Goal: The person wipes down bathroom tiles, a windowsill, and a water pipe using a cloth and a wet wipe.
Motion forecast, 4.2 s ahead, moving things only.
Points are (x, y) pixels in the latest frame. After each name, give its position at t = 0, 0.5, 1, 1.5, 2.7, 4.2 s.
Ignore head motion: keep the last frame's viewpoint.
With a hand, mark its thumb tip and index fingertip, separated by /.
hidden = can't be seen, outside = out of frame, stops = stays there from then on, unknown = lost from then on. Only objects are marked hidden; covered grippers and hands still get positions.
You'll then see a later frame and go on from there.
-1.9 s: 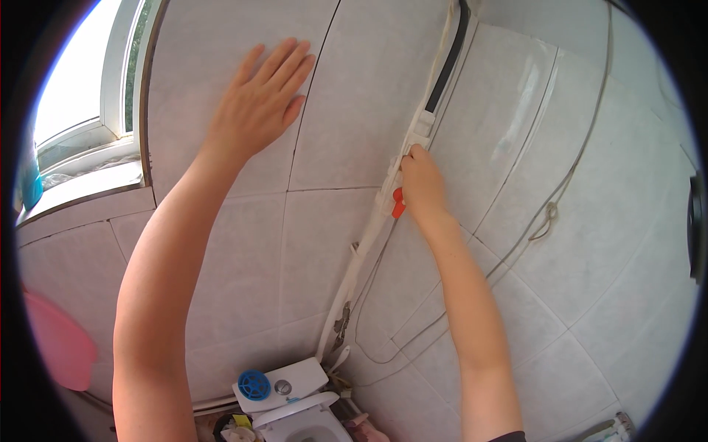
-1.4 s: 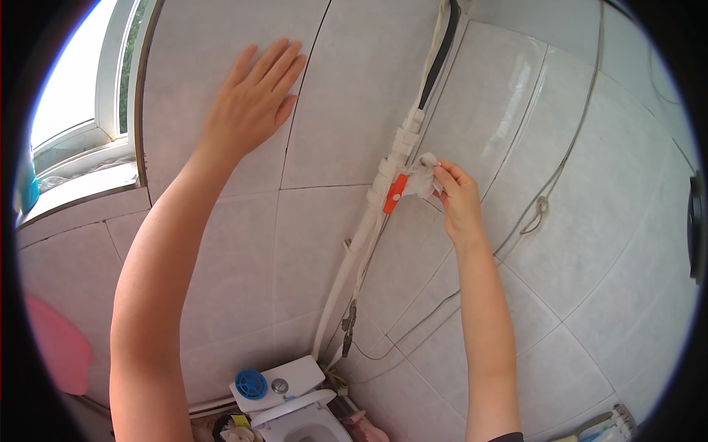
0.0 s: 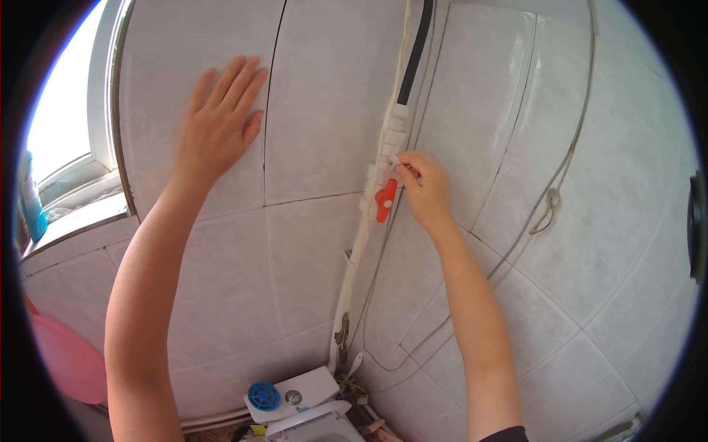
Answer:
white wet wipe: (396, 162) (367, 143) (391, 158) (412, 172) (394, 161) (422, 187)
white cable with dark taped end: (372, 177) (353, 172) (352, 172) (363, 174) stops
right hand: (393, 172)/(390, 166) (375, 157)/(373, 151) (373, 166)/(375, 162) (426, 162)/(426, 163) (389, 159)/(374, 156) (427, 176)/(423, 179)

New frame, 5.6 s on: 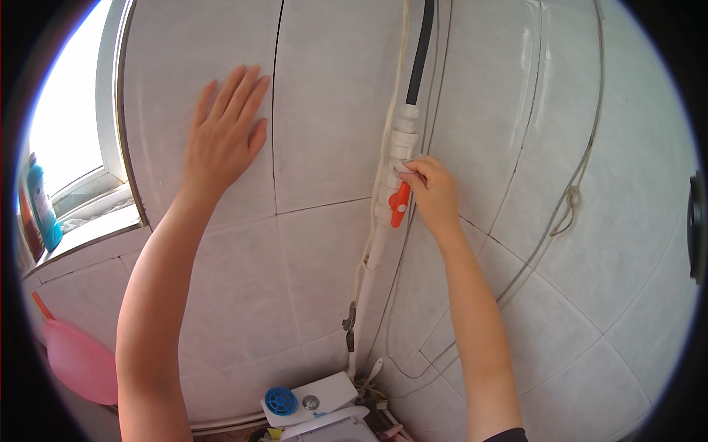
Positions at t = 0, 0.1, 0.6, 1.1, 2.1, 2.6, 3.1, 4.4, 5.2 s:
white wet wipe: (400, 168) (395, 169) (401, 170) (406, 171) (419, 143) (415, 160) (414, 151) (404, 149) (413, 115)
white cable with dark taped end: (377, 177) (377, 177) (357, 180) (374, 185) stops
right hand: (407, 171)/(406, 168) (400, 173)/(399, 171) (374, 174)/(375, 174) (415, 176)/(408, 171) (421, 163)/(415, 150) (422, 167)/(413, 159) (414, 158)/(410, 153) (404, 161)/(404, 155) (408, 146)/(401, 137)

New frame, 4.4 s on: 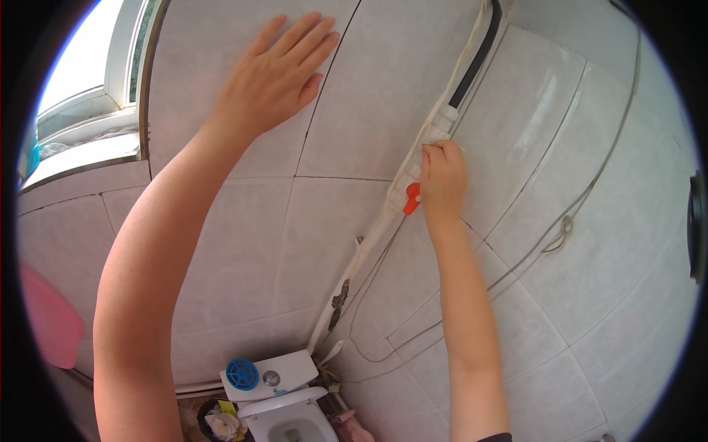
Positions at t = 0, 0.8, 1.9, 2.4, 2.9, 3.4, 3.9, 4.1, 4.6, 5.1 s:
white wet wipe: (429, 144) (448, 117) outside outside outside (481, 7) (481, 2) (479, 10) (463, 37) (477, 9)
white cable with dark taped end: (398, 173) (398, 173) (398, 173) (398, 173) (415, 129) (418, 129) (414, 133) stops
right hand: (427, 155)/(427, 149) (436, 143)/(431, 133) outside outside (477, 7)/outside (482, 10)/(484, 3) (486, 0)/(489, 1) (482, 7)/(486, 8) (467, 37)/(469, 37) (483, 6)/(485, 10)

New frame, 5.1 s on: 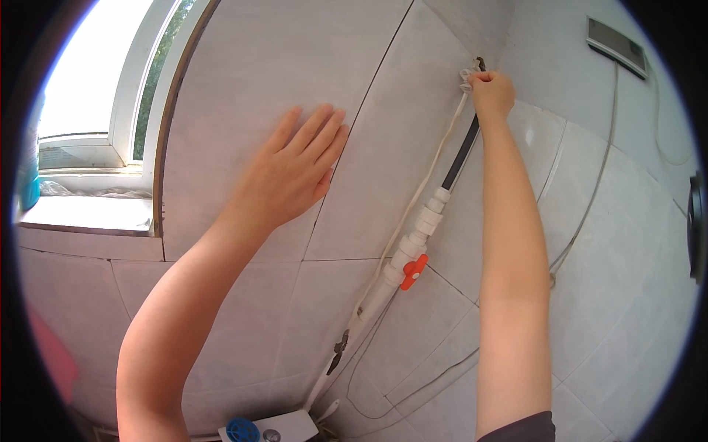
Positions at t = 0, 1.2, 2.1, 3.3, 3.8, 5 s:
white wet wipe: (466, 80) (449, 112) (411, 173) (398, 235) (378, 211) (448, 115)
white cable with dark taped end: (406, 212) (397, 211) (391, 219) (400, 227) (400, 227) (398, 214)
right hand: (472, 76)/(473, 80) (453, 111)/(454, 111) (417, 177)/(416, 171) (424, 236)/(421, 220) (387, 215)/(388, 207) (453, 113)/(458, 108)

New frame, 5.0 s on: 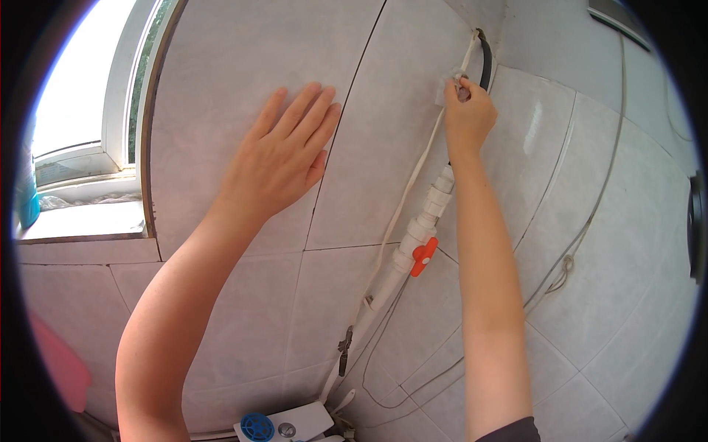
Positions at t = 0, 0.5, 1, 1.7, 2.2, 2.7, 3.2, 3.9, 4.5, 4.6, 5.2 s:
white wet wipe: (451, 88) (447, 100) (469, 63) (442, 91) (411, 136) (400, 159) (383, 184) (397, 170) (367, 235) (363, 244) (385, 198)
white cable with dark taped end: (405, 196) (403, 197) (405, 197) (380, 193) (373, 201) (368, 212) (362, 216) (374, 213) (374, 213) (374, 216) (368, 219)
right hand: (457, 86)/(461, 81) (450, 107)/(450, 106) (471, 66)/(474, 66) (438, 90)/(445, 96) (411, 144)/(416, 143) (404, 156)/(407, 161) (381, 180)/(389, 186) (393, 167)/(400, 175) (361, 234)/(366, 240) (358, 241)/(363, 244) (383, 190)/(390, 193)

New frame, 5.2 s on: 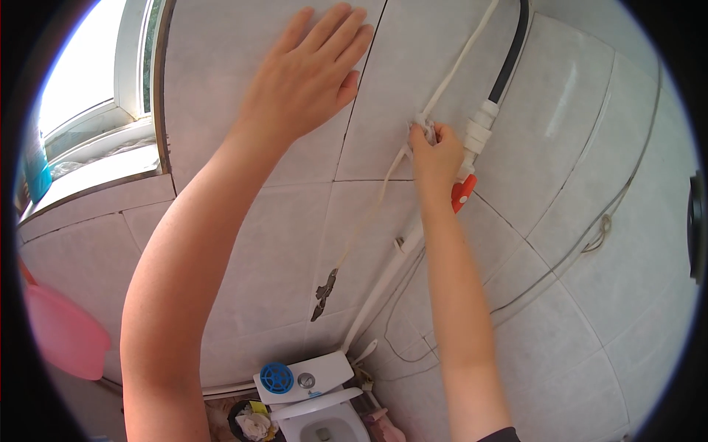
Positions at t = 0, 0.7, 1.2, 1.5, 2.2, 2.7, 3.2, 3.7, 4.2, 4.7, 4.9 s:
white wet wipe: (419, 133) (386, 209) (385, 243) (397, 248) (421, 272) (444, 241) (446, 272) (483, 181) (470, 215) (453, 327) (459, 341)
white cable with dark taped end: (402, 152) (407, 166) (415, 186) (417, 210) (432, 252) (459, 226) (473, 233) (479, 247) (468, 257) (475, 275) (486, 282)
left hand: (349, 65)/(374, 27) (350, 64)/(373, 28) (350, 66)/(374, 28) (347, 97)/(370, 61) (377, 354)/(381, 366) (407, 373)/(411, 378) (414, 377)/(419, 383) (417, 391)/(421, 399) (404, 392)/(406, 405) (416, 389)/(419, 401) (402, 329)/(408, 342)
right hand: (417, 124)/(424, 129) (389, 195)/(377, 205) (393, 235)/(378, 239) (405, 243)/(385, 247) (430, 263)/(409, 262) (440, 227)/(435, 239) (452, 264)/(440, 288) (482, 165)/(472, 191) (478, 200)/(458, 217) (460, 310)/(440, 318) (464, 327)/(444, 334)

